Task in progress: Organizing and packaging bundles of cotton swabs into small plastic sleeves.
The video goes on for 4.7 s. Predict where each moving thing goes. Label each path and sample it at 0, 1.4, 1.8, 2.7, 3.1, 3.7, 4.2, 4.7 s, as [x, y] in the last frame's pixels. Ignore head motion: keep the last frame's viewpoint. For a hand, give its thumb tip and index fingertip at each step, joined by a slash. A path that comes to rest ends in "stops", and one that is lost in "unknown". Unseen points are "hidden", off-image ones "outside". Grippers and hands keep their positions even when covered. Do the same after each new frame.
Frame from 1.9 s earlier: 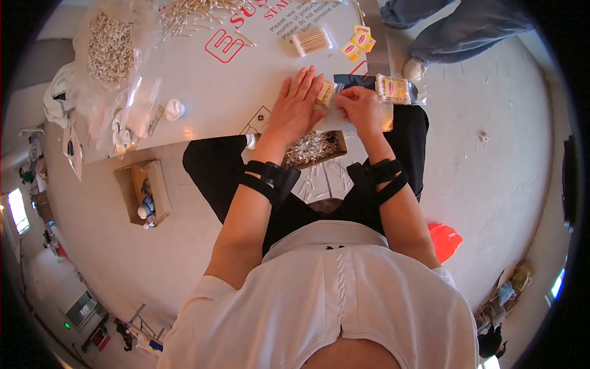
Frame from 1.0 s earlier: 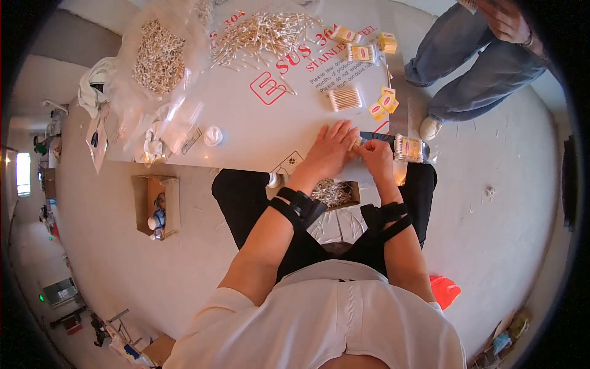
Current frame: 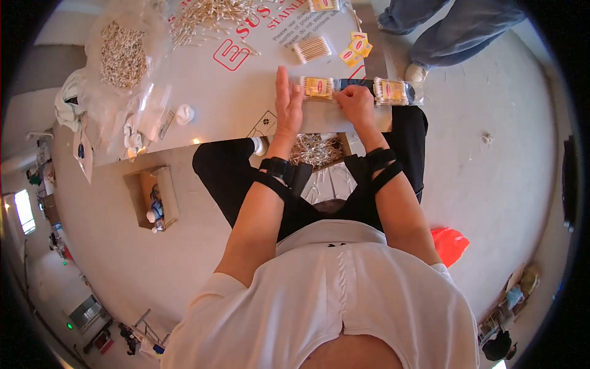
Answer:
cotton swab packet with yellow label: [317, 89] [321, 99] [321, 101] [311, 107] [315, 114] [319, 108] [319, 106] [312, 107]
left hand: [309, 88]/[287, 66] [322, 100]/[315, 75] [316, 92]/[315, 87] [309, 104]/[308, 101] [313, 111]/[313, 108] [316, 105]/[313, 105] [316, 106]/[313, 102] [238, 26]/[228, 14]
right hand: [335, 94]/[342, 98] [333, 87]/[333, 83] [331, 95]/[330, 82] [314, 105]/[315, 103] [319, 110]/[320, 106] stops

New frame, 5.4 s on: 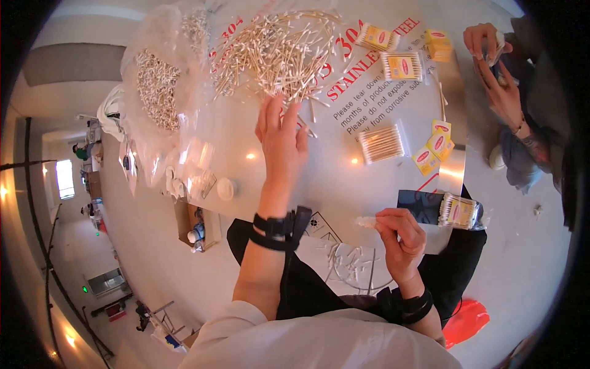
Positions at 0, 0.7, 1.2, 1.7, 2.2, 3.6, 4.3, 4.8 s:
left hand: [306, 130]/[300, 106] [371, 220]/[367, 218] [376, 218]/[375, 217] [370, 226]/[369, 223] [372, 224]/[371, 221] [322, 185]/[311, 173] [326, 185]/[320, 176] [325, 184]/[319, 175]
right hand: [380, 226]/[382, 221] [379, 222]/[382, 218] [379, 220]/[381, 217] [379, 226]/[379, 224] [385, 225]/[384, 223] [387, 221]/[385, 219] [391, 217]/[388, 214] [391, 217]/[389, 213]

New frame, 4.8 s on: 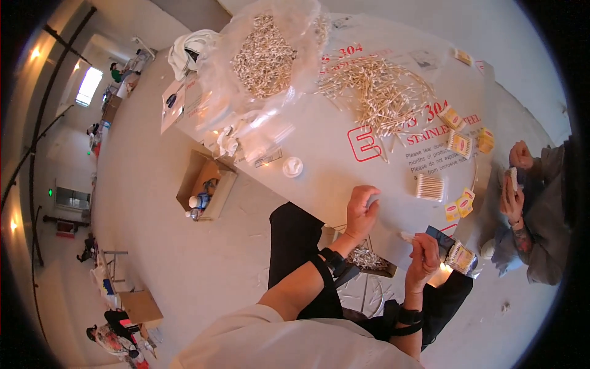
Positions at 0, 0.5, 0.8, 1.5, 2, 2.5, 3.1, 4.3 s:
large clear bag of cotton swabs: [265, 58] [265, 58] [265, 58] [265, 58] [265, 58] [265, 58] [262, 58] [272, 74]
left hand: [374, 202]/[376, 192] [358, 166]/[344, 143] [381, 163]/[369, 135] [373, 113]/[372, 102] [368, 120]/[365, 100] [367, 132]/[355, 106] [289, 109]/[290, 106] [254, 134]/[254, 130]

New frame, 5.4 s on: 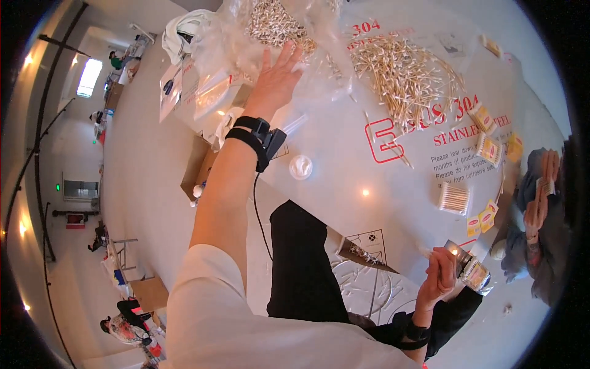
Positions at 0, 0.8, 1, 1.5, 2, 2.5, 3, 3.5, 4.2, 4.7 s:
cotton swab packet with yellow label: [426, 251] [424, 252] [426, 255] [426, 256] [427, 259] [424, 254] [424, 255] [424, 256] [423, 279] [419, 294]
large clear bag of cotton swabs: [278, 32] [280, 38] [277, 38] [282, 40] [281, 38] [287, 35] [299, 37] [293, 43] [288, 60] [288, 60]
left hand: [283, 82]/[300, 68] [339, 82]/[336, 72] [283, 50]/[283, 46] [284, 41]/[263, 23] [290, 57]/[284, 46] [300, 70]/[306, 57] [322, 76]/[332, 68] [295, 68]/[304, 48] [410, 288]/[414, 282] [411, 292]/[412, 291]
right hand: [434, 258]/[435, 255] [433, 258]/[434, 254] [433, 262]/[435, 258] [440, 261]/[440, 256] [437, 263]/[436, 261] [433, 264]/[434, 261] [429, 266]/[432, 263] [432, 266]/[433, 263] [432, 279]/[433, 278] [429, 295]/[430, 293]

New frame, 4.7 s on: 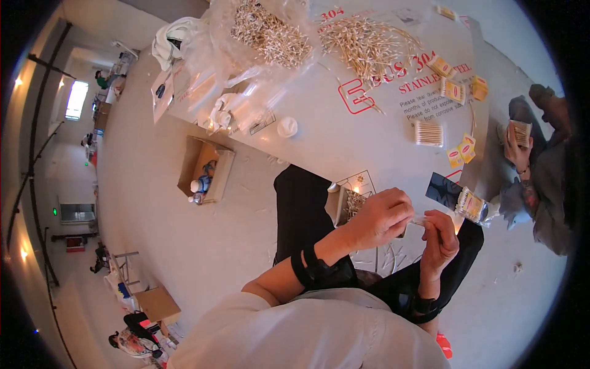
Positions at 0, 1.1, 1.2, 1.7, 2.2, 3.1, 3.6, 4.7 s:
cotton swab packet with yellow label: [418, 220] [412, 204] [416, 206] [413, 212] [407, 215] [417, 210] [413, 212] [411, 213]
large clear bag of cotton swabs: [267, 37] [265, 29] [273, 29] [285, 21] [265, 30] [276, 28] [277, 37] [277, 37]
left hand: [408, 218]/[409, 214] [254, 54]/[252, 51] [257, 53]/[255, 50] [391, 205]/[398, 188] [307, 80]/[295, 58] [349, 65]/[351, 51] [367, 120]/[369, 109] [360, 94]/[362, 80]
right hand: [428, 222]/[429, 219] [421, 211]/[423, 207] [422, 210]/[425, 206] [423, 216]/[425, 212] [418, 220]/[420, 216] [425, 218]/[428, 213] [422, 217]/[425, 213] [419, 218]/[422, 213]

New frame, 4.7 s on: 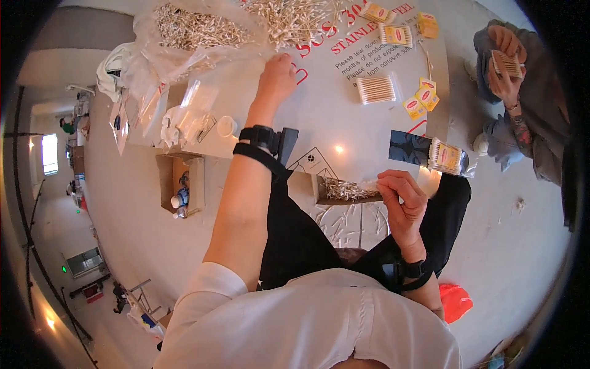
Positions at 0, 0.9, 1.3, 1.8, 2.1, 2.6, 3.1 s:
cotton swab packet with yellow label: [371, 184] [373, 186] [374, 190] [373, 199] [381, 212] [368, 225] [373, 219]
left hand: [292, 68]/[290, 54] [364, 187]/[365, 181] [359, 186]/[362, 183] [363, 199]/[365, 196] [372, 210]/[374, 204] [367, 191]/[366, 190] [361, 189]/[364, 188]
right hand: [381, 188]/[383, 182] [386, 182]/[386, 179] [387, 185]/[385, 182] [385, 200]/[386, 195] [385, 206]/[387, 201] [379, 196]/[383, 195] [401, 200]/[400, 198]

